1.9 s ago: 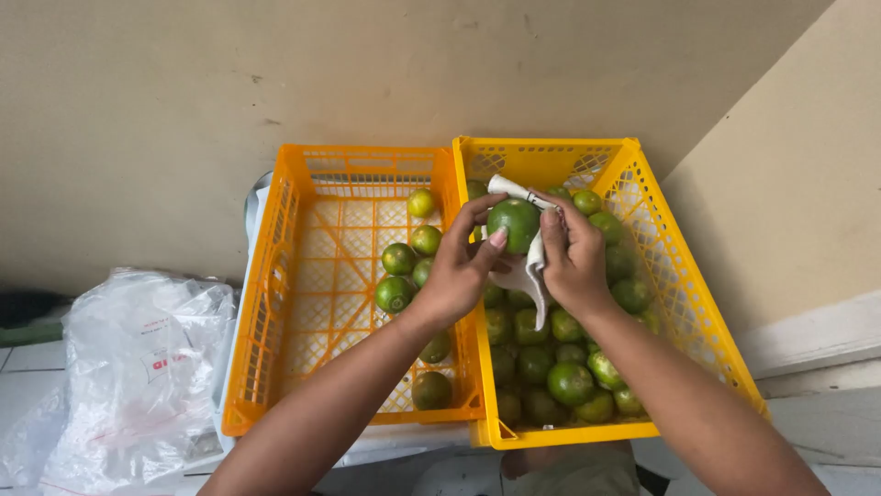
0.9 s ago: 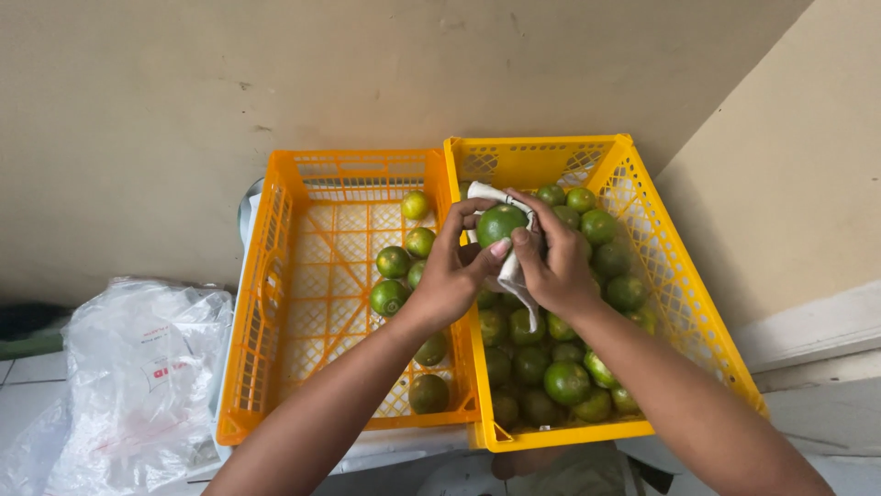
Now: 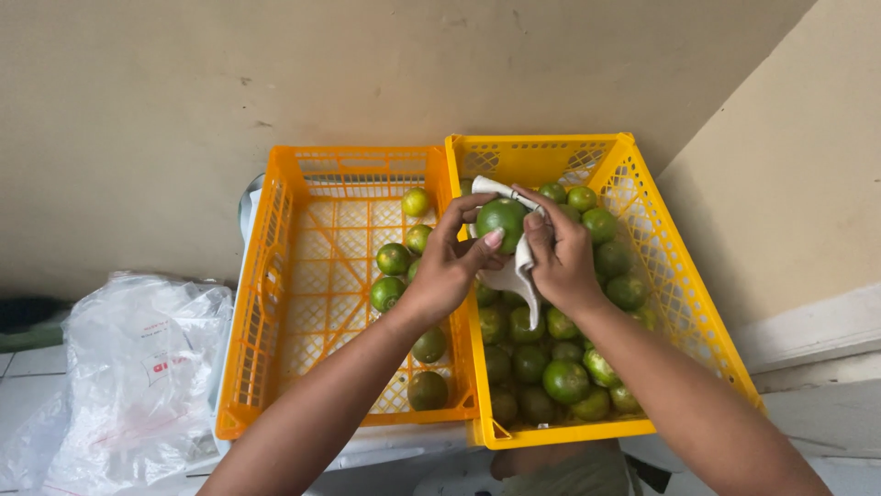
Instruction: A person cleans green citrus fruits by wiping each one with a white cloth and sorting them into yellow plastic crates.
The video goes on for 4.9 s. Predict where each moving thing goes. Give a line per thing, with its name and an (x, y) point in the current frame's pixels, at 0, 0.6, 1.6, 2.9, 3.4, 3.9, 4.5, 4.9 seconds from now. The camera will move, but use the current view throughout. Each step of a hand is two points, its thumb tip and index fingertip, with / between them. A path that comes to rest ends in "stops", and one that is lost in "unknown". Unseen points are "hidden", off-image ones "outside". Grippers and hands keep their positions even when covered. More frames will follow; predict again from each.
white cloth with black lettering: (515, 269) (518, 265) (496, 250) (504, 250) (500, 243) (502, 256) stops
large green citrus fruit: (501, 223) (509, 227) (476, 211) (478, 215) (480, 217) (488, 221) (493, 215) (490, 214)
left hand: (495, 232)/(493, 196) (506, 238)/(506, 198) (461, 220)/(456, 197) (467, 219)/(460, 194) (466, 222)/(464, 200) (485, 230)/(481, 193) (487, 231)/(484, 190) (469, 226)/(475, 191)
right hand: (536, 213)/(515, 188) (523, 219)/(508, 183) (504, 229)/(492, 192) (521, 217)/(502, 196) (506, 233)/(490, 210) (519, 224)/(504, 189) (515, 230)/(511, 186) (508, 231)/(511, 180)

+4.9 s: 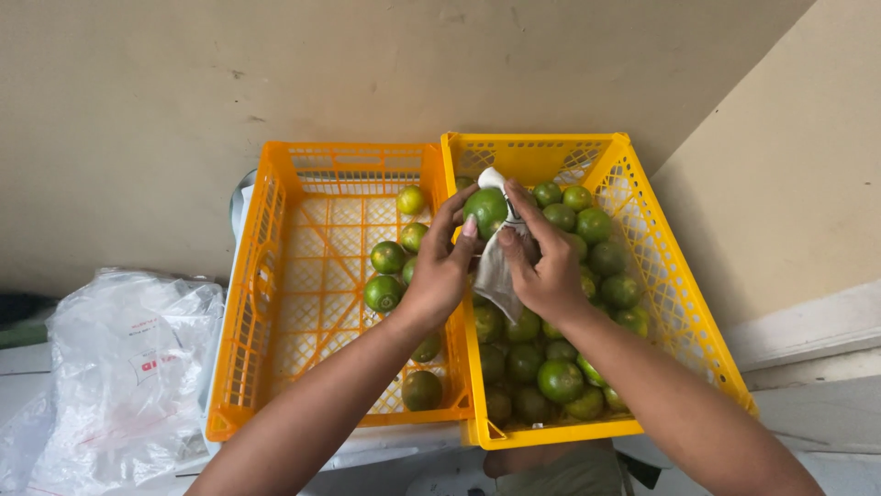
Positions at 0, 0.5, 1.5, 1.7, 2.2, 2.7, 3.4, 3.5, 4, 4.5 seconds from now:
white cloth with black lettering: (497, 255) (501, 258) (502, 251) (511, 252) (503, 253) (497, 247) (514, 250) (516, 249) (505, 247) (508, 245)
large green citrus fruit: (486, 212) (490, 206) (488, 208) (498, 219) (487, 216) (479, 231) (487, 230) (489, 226) (479, 235) (484, 236)
left hand: (465, 224)/(471, 188) (471, 226)/(471, 191) (467, 218)/(473, 179) (487, 233)/(490, 189) (469, 218)/(477, 199) (451, 204)/(480, 240) (484, 238)/(480, 208) (497, 242)/(479, 198) (461, 206)/(470, 233) (475, 223)/(479, 228)
right hand: (504, 230)/(508, 178) (508, 229)/(517, 188) (503, 229)/(513, 186) (526, 219)/(512, 187) (509, 225)/(505, 186) (480, 259)/(481, 215) (479, 270)/(495, 191) (479, 272)/(496, 190) (474, 280)/(492, 203) (491, 264)/(491, 202)

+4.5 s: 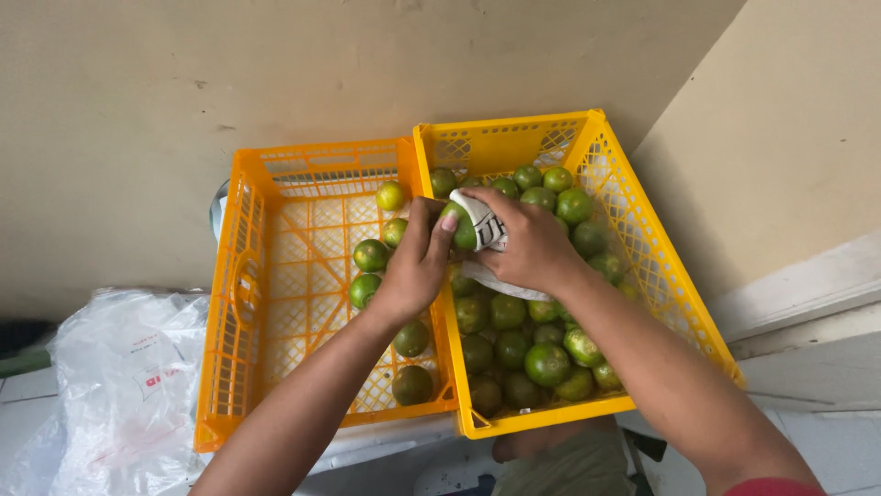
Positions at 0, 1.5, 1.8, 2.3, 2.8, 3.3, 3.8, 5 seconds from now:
white cloth with black lettering: (487, 234) (475, 249) (481, 252) (490, 246) (490, 248) (494, 242) (485, 246) (490, 254)
large green citrus fruit: (461, 227) (461, 211) (470, 210) (473, 209) (470, 210) (462, 209) (464, 211) (471, 217)
left hand: (450, 214)/(456, 219) (439, 210)/(452, 193) (463, 228)/(454, 194) (467, 224)/(460, 175) (462, 225)/(456, 190) (426, 200)/(455, 194) (446, 210)/(453, 198) (474, 234)/(480, 202)
right hand: (472, 254)/(466, 192) (482, 226)/(467, 172) (492, 215)/(476, 170) (505, 210)/(482, 172) (507, 208)/(481, 179) (501, 210)/(483, 181) (483, 223)/(468, 168) (504, 208)/(473, 168)

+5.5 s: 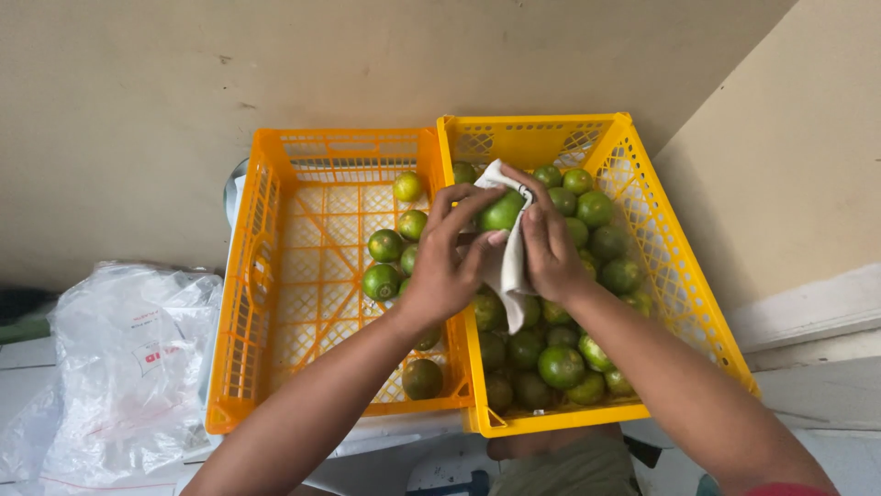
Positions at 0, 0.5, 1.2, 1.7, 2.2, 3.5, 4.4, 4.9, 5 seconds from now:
white cloth with black lettering: (511, 251) (503, 241) (507, 245) (504, 232) (502, 252) (507, 228) (510, 240) (514, 230) (516, 229)
large green citrus fruit: (501, 212) (496, 203) (500, 207) (489, 206) (492, 213) (487, 203) (492, 211) (480, 202) (483, 202)
left hand: (500, 228)/(502, 184) (493, 219)/(489, 174) (492, 221)/(493, 182) (481, 212)/(482, 184) (485, 221)/(481, 187) (479, 213)/(476, 178) (493, 223)/(492, 184) (470, 209)/(467, 171) (477, 215)/(473, 174)
right hand: (538, 206)/(505, 162) (506, 228)/(507, 167) (529, 221)/(513, 166) (496, 234)/(499, 171) (514, 223)/(497, 167) (497, 224)/(494, 172) (523, 212)/(506, 174) (527, 196)/(500, 179) (511, 215)/(514, 166)

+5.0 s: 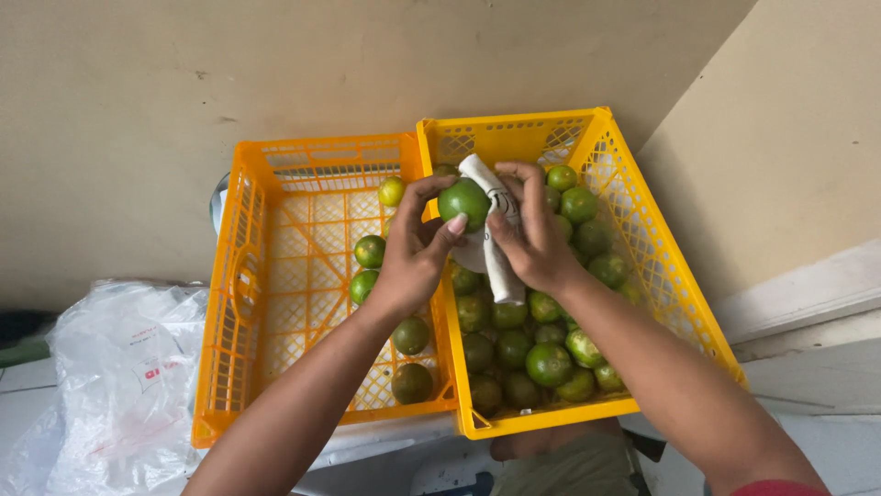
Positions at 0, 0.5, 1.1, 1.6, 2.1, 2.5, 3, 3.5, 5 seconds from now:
white cloth with black lettering: (497, 231) (486, 227) (481, 218) (478, 218) (478, 222) (476, 225) (517, 172) (499, 205) (477, 231)
large green citrus fruit: (464, 205) (450, 209) (379, 264) (365, 250) (369, 265) (368, 269) (363, 275) (370, 290) hidden
mottled green citrus fruit: (472, 311) (472, 311) (472, 311) (472, 311) (472, 311) (472, 311) (472, 311) (472, 311) (471, 281)
green citrus fruit with pale spot: (365, 287) (365, 287) (365, 287) (365, 287) (365, 287) (365, 287) (369, 308) (375, 341) (375, 341)
left hand: (458, 219)/(453, 178) (451, 213)/(437, 181) (407, 251)/(389, 241) (383, 236)/(371, 215) (381, 268)/(371, 234) (393, 276)/(371, 243) (381, 276)/(357, 245) (400, 279)/(373, 255) (456, 228)/(452, 219)
right hand: (490, 217)/(492, 169) (512, 210)/(494, 187) (518, 201)/(505, 180) (515, 202)/(502, 182) (508, 205)/(497, 189) (506, 206)/(496, 192) (555, 173)/(551, 159) (531, 217)/(504, 213) (471, 291)/(499, 274)

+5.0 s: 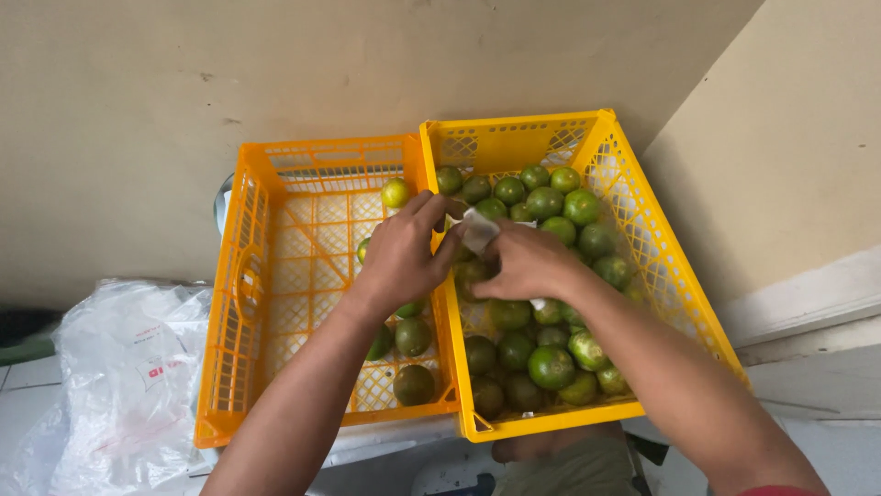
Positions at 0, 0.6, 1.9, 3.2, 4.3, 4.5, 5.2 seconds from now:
white cloth with black lettering: (479, 230) (493, 202) (471, 233) (476, 244) (497, 242) (472, 242) (484, 251)
mottled green citrus fruit: (472, 280) (467, 222) (456, 206) (458, 220) (477, 217) (458, 223) (466, 220)
left hand: (457, 227)/(453, 218) (467, 227)/(461, 200) (450, 217)/(450, 184) (429, 197)/(456, 215) (481, 235)/(467, 189) (438, 208)/(456, 199) (454, 218)/(467, 193)
right hand: (473, 290)/(501, 273) (489, 203)/(506, 249) (475, 230)/(468, 176) (471, 232)/(464, 186) (507, 211)/(481, 176) (458, 246)/(456, 187) (452, 296)/(470, 190)

